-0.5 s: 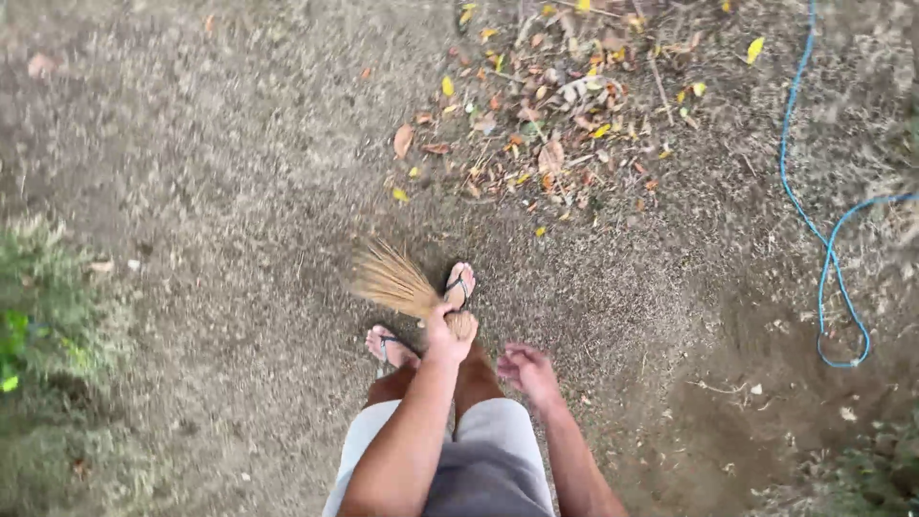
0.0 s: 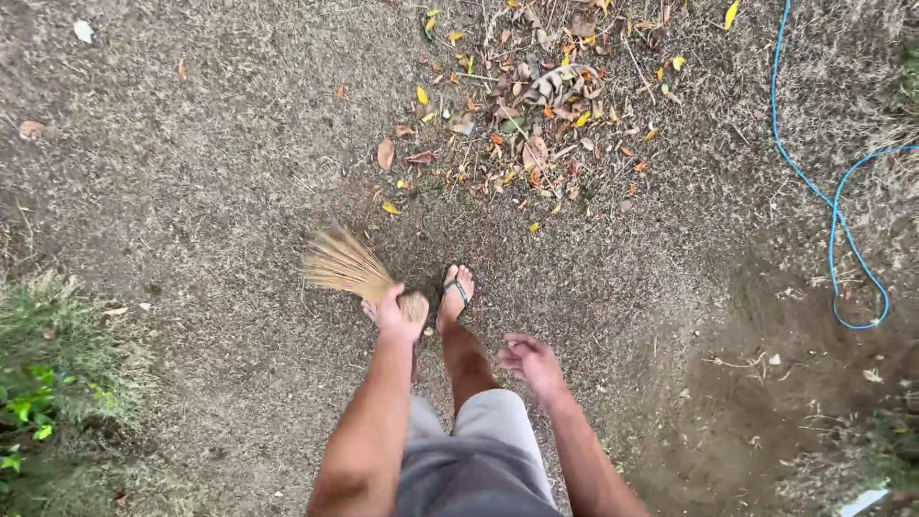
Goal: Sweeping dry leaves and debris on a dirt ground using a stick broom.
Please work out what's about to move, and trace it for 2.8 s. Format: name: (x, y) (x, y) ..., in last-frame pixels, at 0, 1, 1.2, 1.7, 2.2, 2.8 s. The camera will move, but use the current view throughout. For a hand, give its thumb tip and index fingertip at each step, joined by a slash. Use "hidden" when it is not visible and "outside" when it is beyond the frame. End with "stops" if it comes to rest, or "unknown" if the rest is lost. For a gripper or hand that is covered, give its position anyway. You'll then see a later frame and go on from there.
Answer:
stick broom: (365, 277) (349, 242) (250, 288) (170, 387) (189, 408) (260, 219)
left hand: (403, 281)/(403, 286) (367, 331)/(392, 325) (275, 320)/(319, 319) (207, 398)/(213, 375) (123, 505)/(135, 488) (153, 437)/(164, 417)
right hand: (516, 344)/(505, 337) (376, 308)/(386, 299) (301, 364)/(317, 328) (135, 364)/(191, 347) (242, 434)/(262, 408) (278, 228)/(278, 239)

